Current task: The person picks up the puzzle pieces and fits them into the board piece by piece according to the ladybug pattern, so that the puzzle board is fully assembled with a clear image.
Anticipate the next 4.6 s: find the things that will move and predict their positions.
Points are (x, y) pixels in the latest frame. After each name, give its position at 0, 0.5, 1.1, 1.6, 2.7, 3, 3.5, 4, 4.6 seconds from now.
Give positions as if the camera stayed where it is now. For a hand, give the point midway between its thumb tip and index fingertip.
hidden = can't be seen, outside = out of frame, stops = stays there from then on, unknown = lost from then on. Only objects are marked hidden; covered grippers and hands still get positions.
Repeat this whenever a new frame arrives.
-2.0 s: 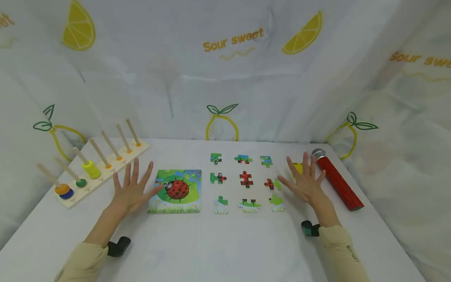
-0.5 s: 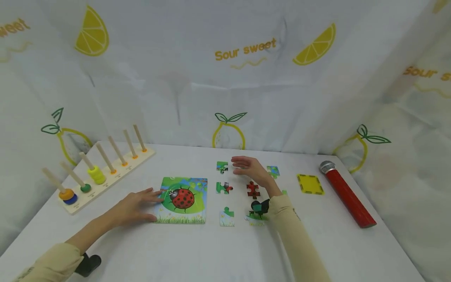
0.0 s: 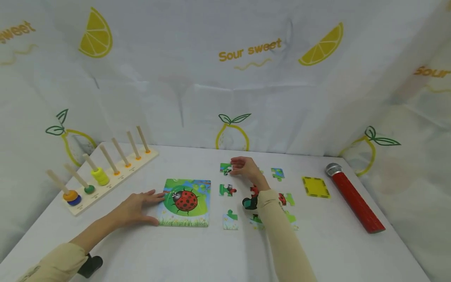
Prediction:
green corner puzzle piece with ladybug eye: (225, 168) (226, 168) (228, 171) (220, 175) (199, 179) (191, 181) (186, 180) (180, 176) (181, 176)
left hand: (166, 212) (166, 212) (165, 212) (166, 212) (176, 201) stops
right hand: (236, 167) (236, 166) (238, 170) (231, 174) (211, 175) (204, 176) (197, 178) (191, 178) (191, 178)

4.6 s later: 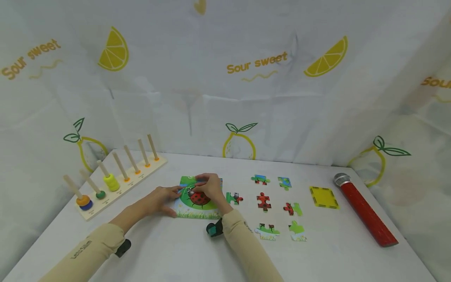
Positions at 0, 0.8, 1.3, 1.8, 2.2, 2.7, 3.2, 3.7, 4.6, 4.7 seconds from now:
right hand: (198, 184) (198, 184) (218, 176) (249, 169) (268, 171) (274, 176) stops

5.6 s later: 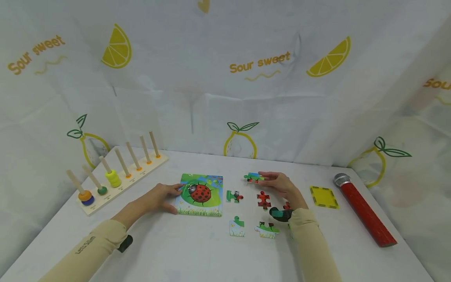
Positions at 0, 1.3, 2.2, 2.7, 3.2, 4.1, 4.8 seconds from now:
blue and green edge puzzle piece: (254, 177) (223, 181) (205, 180) stops
right hand: (264, 179) (235, 180) (215, 179) stops

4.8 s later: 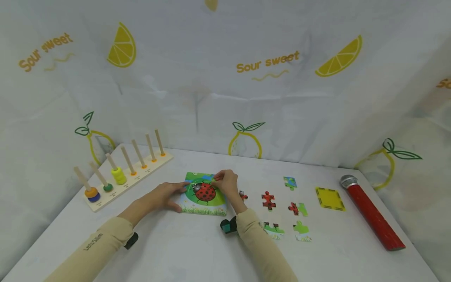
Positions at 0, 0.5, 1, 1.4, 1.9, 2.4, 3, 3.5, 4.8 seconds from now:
right hand: (218, 181) (217, 183) (220, 182) (244, 176) (284, 172) (301, 180) (298, 183) (299, 183) (304, 184)

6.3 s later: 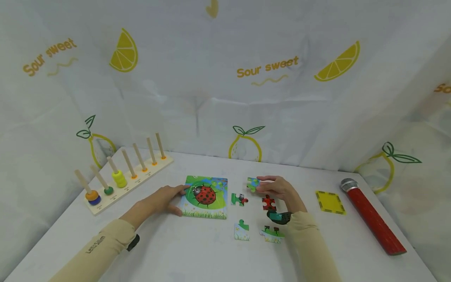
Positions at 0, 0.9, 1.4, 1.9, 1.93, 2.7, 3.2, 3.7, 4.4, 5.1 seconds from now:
blue corner puzzle piece: (252, 184) (224, 185) (218, 186) stops
right hand: (264, 183) (236, 183) (228, 184) (226, 185) (226, 185) (226, 186) (228, 186) (228, 184) (228, 184) (235, 182)

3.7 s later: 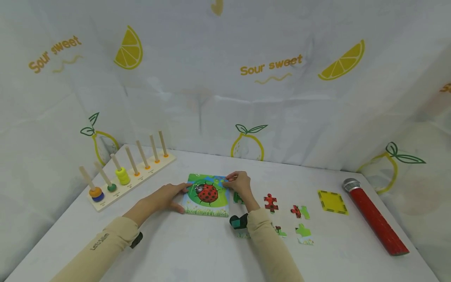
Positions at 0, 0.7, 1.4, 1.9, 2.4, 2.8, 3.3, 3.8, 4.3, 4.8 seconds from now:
right hand: (230, 182) (230, 183) (237, 180) (258, 186) (261, 191) (259, 195) (258, 195) (253, 197) stops

